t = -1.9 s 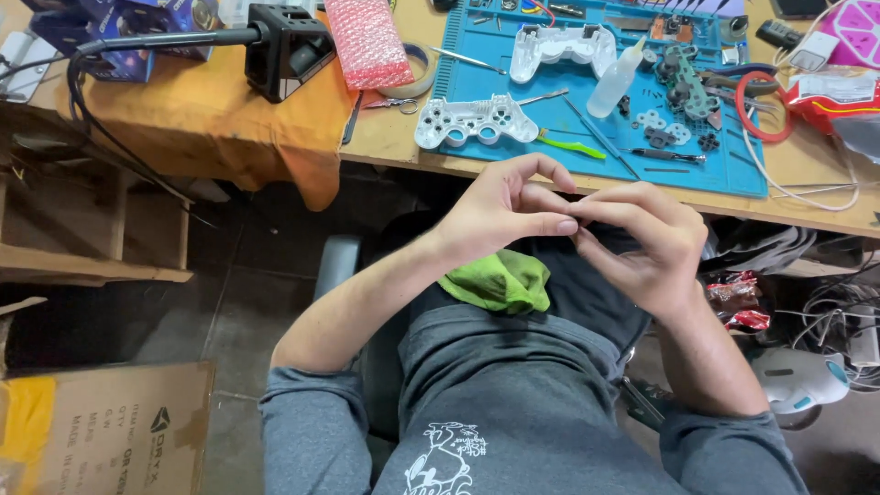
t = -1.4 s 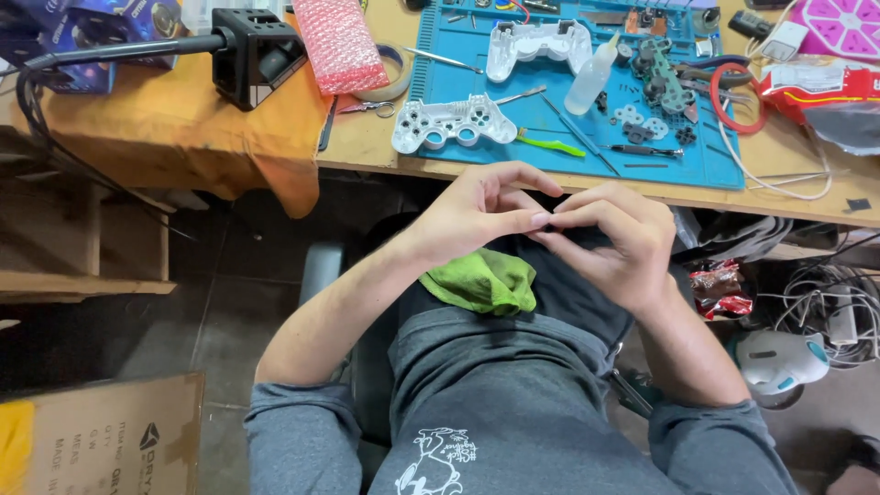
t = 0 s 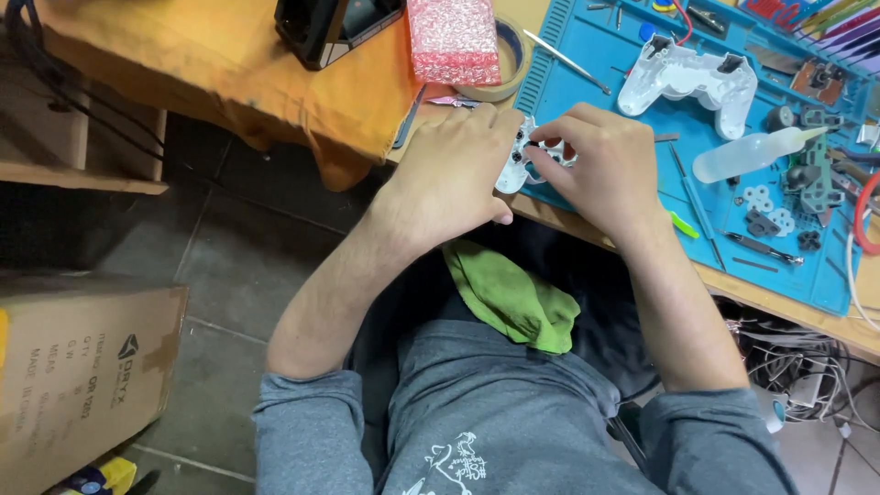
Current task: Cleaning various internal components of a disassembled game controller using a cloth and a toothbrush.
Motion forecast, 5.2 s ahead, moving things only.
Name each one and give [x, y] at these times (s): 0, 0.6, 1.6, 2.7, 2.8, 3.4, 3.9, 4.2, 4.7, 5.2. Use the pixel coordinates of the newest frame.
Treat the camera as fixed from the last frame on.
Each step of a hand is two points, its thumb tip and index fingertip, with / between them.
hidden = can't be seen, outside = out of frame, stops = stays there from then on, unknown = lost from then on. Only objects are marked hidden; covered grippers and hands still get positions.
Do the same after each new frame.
grey four-lobed rubber contact pad: [758, 198] [758, 198] [758, 198] [758, 198] [758, 198] [758, 200] [781, 273] [678, 359] [682, 398] [680, 402]
left hand: [506, 222]/[505, 143] [518, 218]/[523, 147] [640, 337]/[648, 314] [631, 319]/[631, 295] [632, 315]/[631, 291] [611, 256]/[612, 253] [627, 298]/[662, 292] [676, 400]/[682, 385] [683, 423]/[688, 445] [664, 414]/[681, 432]
right hand: [535, 143]/[536, 138] [592, 161]/[589, 148] outside outside [826, 192]/[827, 202] [771, 192]/[781, 174] [799, 277]/[828, 264] [685, 358]/[695, 337] [693, 386]/[692, 371] [689, 410]/[703, 391]

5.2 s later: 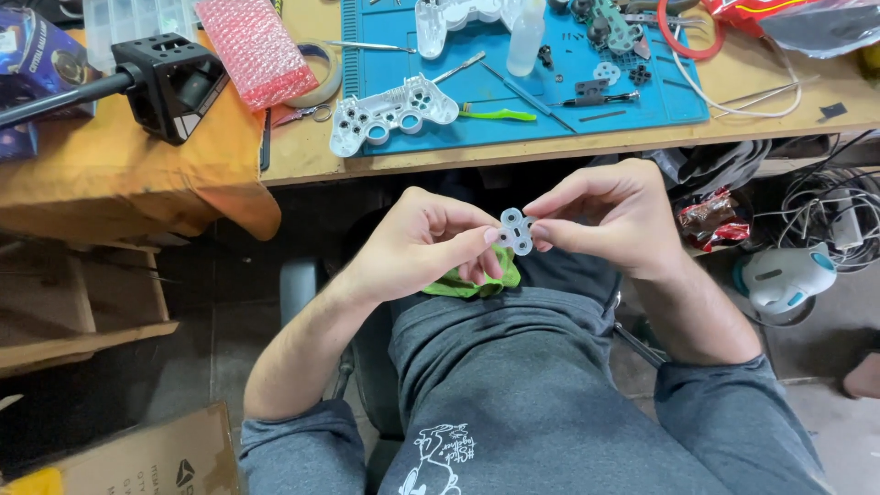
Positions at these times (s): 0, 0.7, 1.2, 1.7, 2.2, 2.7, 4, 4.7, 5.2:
grey four-lobed rubber contact pad: [514, 231] [519, 230] [493, 186] [480, 174] [470, 167] [502, 195] [491, 191] [493, 197] [502, 211]
green toothbrush: [499, 115] [499, 115] [499, 115] [500, 112] [534, 81] [603, 133] [551, 149] [544, 167] [541, 186]
left hand: [490, 240]/[511, 248] [495, 246]/[506, 197] [501, 210]/[506, 157] [488, 194]/[490, 140] [481, 187]/[483, 133] [513, 221]/[513, 164] [505, 206]/[505, 162] [503, 205]/[503, 171] [512, 224]/[514, 183]
right hand: [529, 235]/[530, 213] [539, 234]/[541, 245] [545, 162]/[540, 158] [523, 112]/[522, 104] [563, 90]/[557, 89] [625, 79]/[620, 95] [572, 119]/[591, 112] [568, 130]/[601, 137] [553, 151]/[593, 147]

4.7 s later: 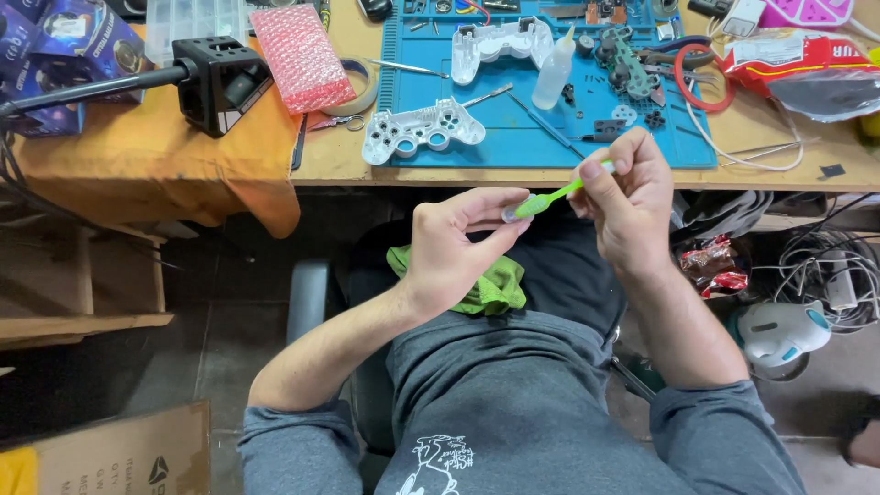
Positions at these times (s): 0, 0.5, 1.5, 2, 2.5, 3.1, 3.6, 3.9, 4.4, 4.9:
grey four-lobed rubber contact pad: [516, 213] [523, 227] [523, 216] [520, 214] [519, 201] [529, 209] [534, 221] stops
green toothbrush: [564, 191] [561, 208] [578, 195] [572, 199] [569, 202] [574, 202] [596, 210] [607, 198] [600, 205] [594, 205]
left hand: [524, 222]/[527, 190] [530, 240]/[536, 203] [529, 235]/[534, 199] [528, 233]/[530, 191] [507, 203]/[518, 184] [514, 215]/[530, 197] [519, 227]/[539, 197] [515, 223]/[531, 194] [519, 226]/[533, 208] [522, 223]/[535, 209]
right hand: [588, 160]/[618, 169] [573, 177]/[610, 177] [601, 163]/[638, 171] [591, 167]/[633, 175] [589, 173]/[631, 182] [596, 173]/[641, 185] [614, 176]/[657, 184] [637, 162]/[676, 177] [625, 172]/[669, 187] [617, 173]/[661, 182]

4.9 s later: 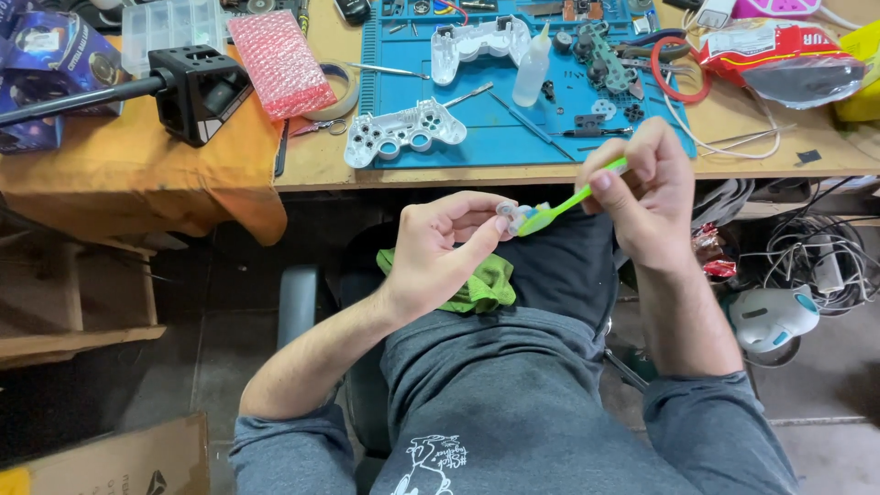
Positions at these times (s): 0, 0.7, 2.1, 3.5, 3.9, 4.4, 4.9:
grey four-lobed rubber contact pad: [513, 217] [513, 219] [514, 223] [503, 204] [505, 207] [500, 200] [493, 191]
green toothbrush: [573, 198] [568, 200] [572, 196] [582, 172] [568, 185] [577, 169] [572, 185]
left hand: [504, 219]/[516, 204] [507, 226]/[519, 210] [505, 222]/[520, 210] [495, 207]/[509, 192] [496, 209]/[511, 196] [491, 200]/[505, 189] [482, 194]/[494, 181]
right hand: [596, 166]/[639, 173] [587, 168]/[631, 176] [592, 164]/[639, 174] [612, 146]/[654, 168] [593, 157]/[638, 177] [605, 157]/[640, 184] [603, 158]/[642, 180]

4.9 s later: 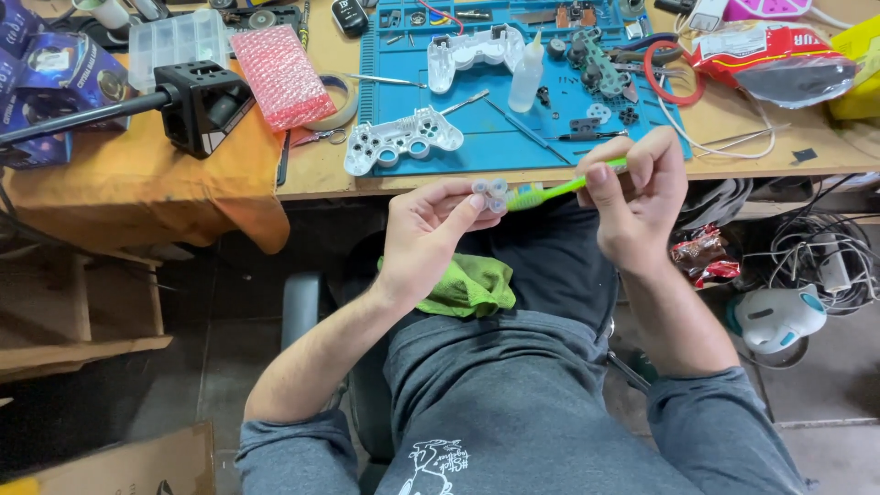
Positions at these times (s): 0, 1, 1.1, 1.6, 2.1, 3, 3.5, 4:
grey four-lobed rubber contact pad: [490, 195] [490, 196] [493, 198] [491, 199] [500, 209] [503, 207] [495, 211] [480, 178]
green toothbrush: [567, 187] [552, 192] [549, 207] [546, 219] [553, 205] [548, 201] [526, 204] [523, 167]
left hand: [479, 198]/[490, 185] [481, 199]/[492, 186] [482, 201]/[493, 188] [481, 199]/[491, 186] [488, 209]/[499, 198] [485, 211]/[506, 195] [508, 224]/[503, 198] [492, 197]/[485, 170]
right hand: [596, 160]/[635, 181] [575, 168]/[617, 183] [563, 177]/[612, 190] [559, 189]/[608, 198] [574, 178]/[626, 188] [565, 174]/[614, 194] [535, 184]/[579, 191] [609, 85]/[628, 56]

